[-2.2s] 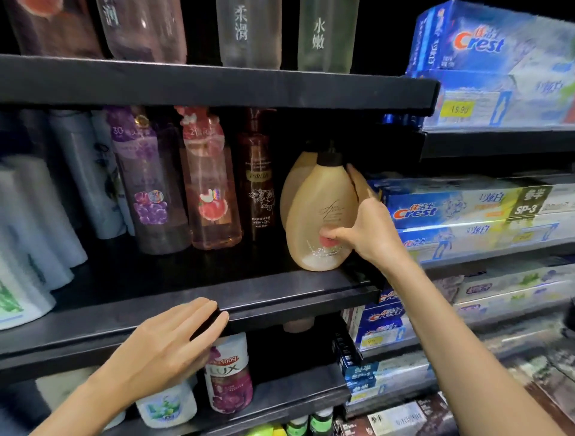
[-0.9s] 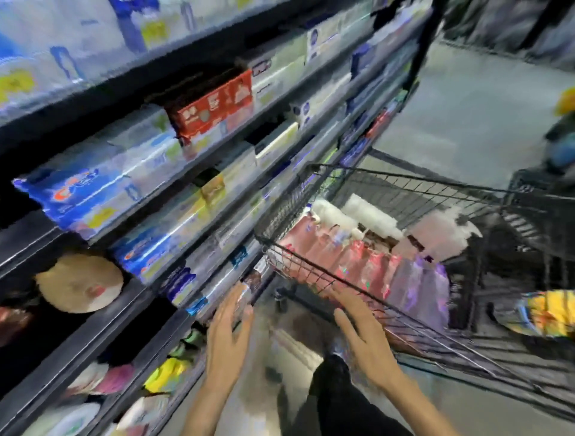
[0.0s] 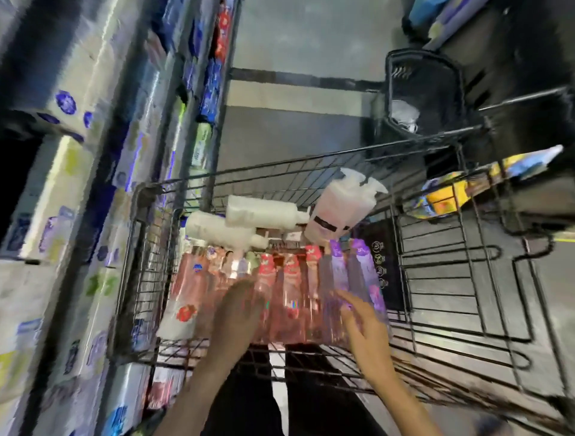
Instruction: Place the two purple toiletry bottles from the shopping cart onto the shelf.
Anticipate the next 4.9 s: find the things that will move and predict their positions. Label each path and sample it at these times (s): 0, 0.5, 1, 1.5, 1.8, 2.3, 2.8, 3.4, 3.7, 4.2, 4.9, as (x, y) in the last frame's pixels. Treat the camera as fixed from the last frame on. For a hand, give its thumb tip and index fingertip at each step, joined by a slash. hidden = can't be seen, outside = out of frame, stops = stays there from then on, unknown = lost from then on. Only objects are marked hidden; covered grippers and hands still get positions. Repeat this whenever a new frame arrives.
purple LUX pump bottle: (336, 289) (340, 286) (325, 298) (291, 285) (280, 282) (249, 271) (156, 368) hidden hidden hidden outside
purple LUX pump bottle: (367, 283) (367, 284) (358, 290) (356, 292) (348, 290) (330, 265) (241, 287) outside outside outside outside
left hand: (261, 294)/(261, 277) (353, 288)/(315, 273) (337, 309)/(322, 304) (308, 290)/(293, 276) (293, 287)/(284, 272) (267, 278)/(256, 258) (186, 354)/(149, 325) outside unknown
right hand: (341, 309)/(332, 295) (365, 298)/(379, 293) (355, 300)/(370, 302) (345, 295)/(364, 299) (332, 289)/(355, 295) (310, 274)/(323, 261) (225, 333)/(226, 280) outside outside outside outside

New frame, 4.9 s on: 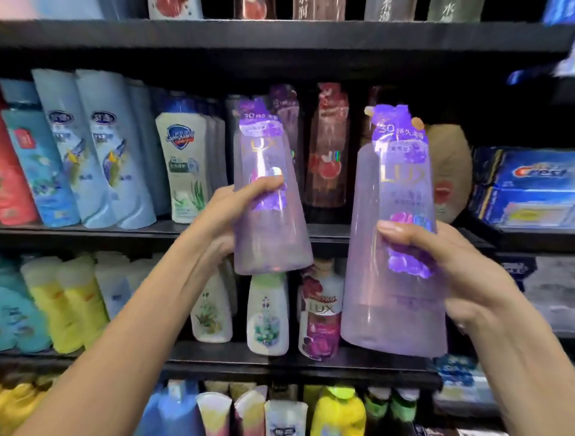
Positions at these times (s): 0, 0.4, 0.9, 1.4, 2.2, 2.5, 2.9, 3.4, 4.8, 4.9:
purple LUX pump bottle: (268, 191) (278, 156) (281, 154) (279, 152) (263, 156) (263, 156) (263, 156) (263, 156) hidden hidden
purple LUX pump bottle: (396, 238) (406, 233) (398, 244) (387, 248) (385, 239) (360, 203) (329, 162) (298, 157) (279, 155) (279, 154)
left hand: (283, 185)/(283, 189) (295, 167)/(274, 153) (293, 190)/(265, 150) (286, 185)/(262, 151) (260, 204)/(256, 180) (237, 247)/(242, 230) (236, 246)/(241, 234) (225, 252)/(241, 237) (227, 244)/(230, 234) (227, 244)/(230, 234)
right hand: (390, 241)/(371, 227) (400, 232)/(376, 220) (392, 243)/(374, 229) (382, 247)/(364, 230) (377, 240)/(368, 223) (349, 208)/(343, 189) (305, 179)/(327, 152) (275, 178)/(303, 147) (267, 184)/(292, 165) (264, 183)/(294, 164)

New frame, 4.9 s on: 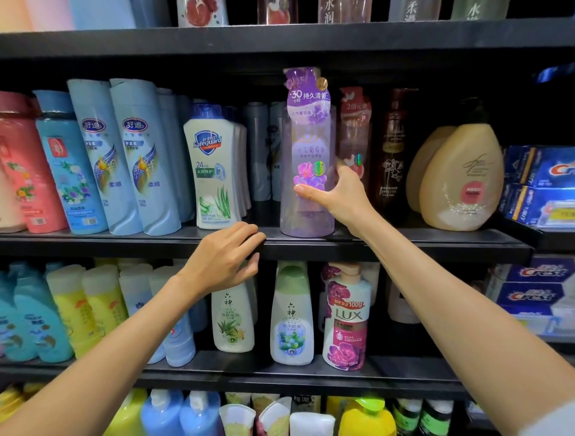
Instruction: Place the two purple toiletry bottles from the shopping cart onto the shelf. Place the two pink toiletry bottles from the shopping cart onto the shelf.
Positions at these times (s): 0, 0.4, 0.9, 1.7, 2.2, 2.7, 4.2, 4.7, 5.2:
purple LUX pump bottle: (308, 157) (306, 157) (316, 148) stops
left hand: (255, 249)/(256, 239) (255, 249)/(257, 238) (255, 249)/(256, 237) (441, 274)/(414, 259) unknown
right hand: (292, 187)/(319, 168) (291, 186)/(321, 165) (322, 191)/(337, 161) unknown

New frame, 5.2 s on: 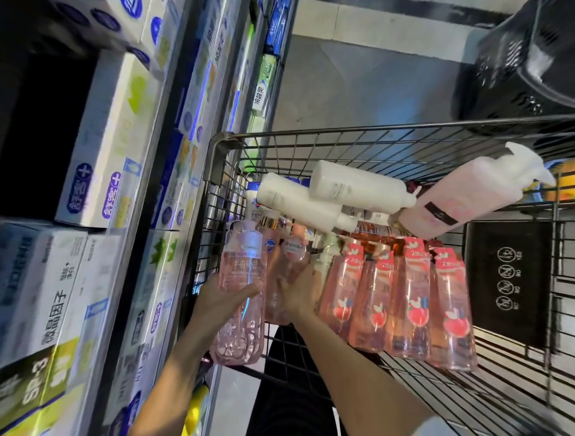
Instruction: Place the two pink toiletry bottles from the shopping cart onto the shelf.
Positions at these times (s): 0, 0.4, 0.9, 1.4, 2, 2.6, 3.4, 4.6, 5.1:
clear pink bottle with lilac pump: (241, 297) (241, 292) (236, 285) (238, 286) (273, 268) outside hidden hidden hidden
frosted pink bottle with peach pump: (287, 274) (284, 268) (280, 266) (289, 267) (382, 276) outside hidden hidden hidden
left hand: (260, 284)/(247, 275) (262, 282)/(246, 267) (255, 273)/(244, 262) (254, 275)/(248, 264) (291, 260)/(285, 240) unknown
right hand: (282, 273)/(303, 262) (277, 278)/(299, 267) (294, 258)/(296, 257) (278, 264)/(291, 247) (376, 250)/(356, 225) outside unknown

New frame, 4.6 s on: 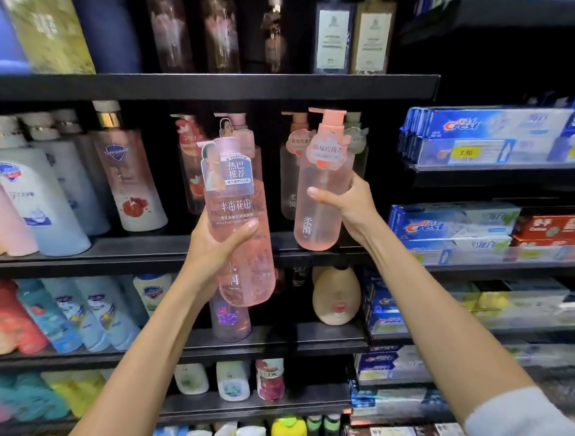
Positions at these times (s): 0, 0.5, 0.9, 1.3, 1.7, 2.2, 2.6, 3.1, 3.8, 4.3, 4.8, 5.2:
clear pink bottle with lilac pump: (239, 229) (227, 234) (225, 248) (214, 246) (203, 244) (186, 205) (209, 197) (233, 195) (237, 192) (241, 190) stops
frosted pink bottle with peach pump: (323, 184) (307, 183) stops
left hand: (258, 224)/(241, 196) (245, 226)/(228, 201) (243, 238)/(226, 212) (232, 233)/(213, 212) (218, 230)/(201, 211) (201, 191)/(180, 172) (226, 186)/(204, 162) (248, 197)/(230, 184) (236, 229)/(221, 199) (239, 226)/(220, 198) (240, 225)/(223, 200) (241, 223)/(225, 203)
right hand: (305, 192)/(319, 171) (295, 214)/(313, 191) (295, 220)/(313, 197) (294, 219)/(311, 199) (293, 219)/(314, 197) (272, 267)/(267, 251) (271, 258)/(269, 246) (272, 259)/(270, 248) (272, 258)/(273, 246) (268, 255)/(272, 246) (266, 256)/(271, 247) (268, 260)/(272, 248)

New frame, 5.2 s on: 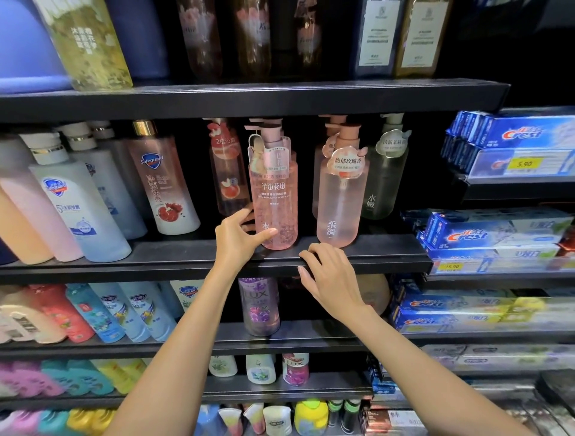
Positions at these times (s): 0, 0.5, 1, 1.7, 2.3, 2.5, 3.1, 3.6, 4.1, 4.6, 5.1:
clear pink bottle with lilac pump: (274, 191) (282, 204) stops
left hand: (277, 231)/(259, 208) (284, 288)/(276, 269) outside outside outside outside outside outside outside outside outside
right hand: (303, 267)/(307, 255) (351, 301)/(349, 284) outside outside outside outside outside outside outside outside outside

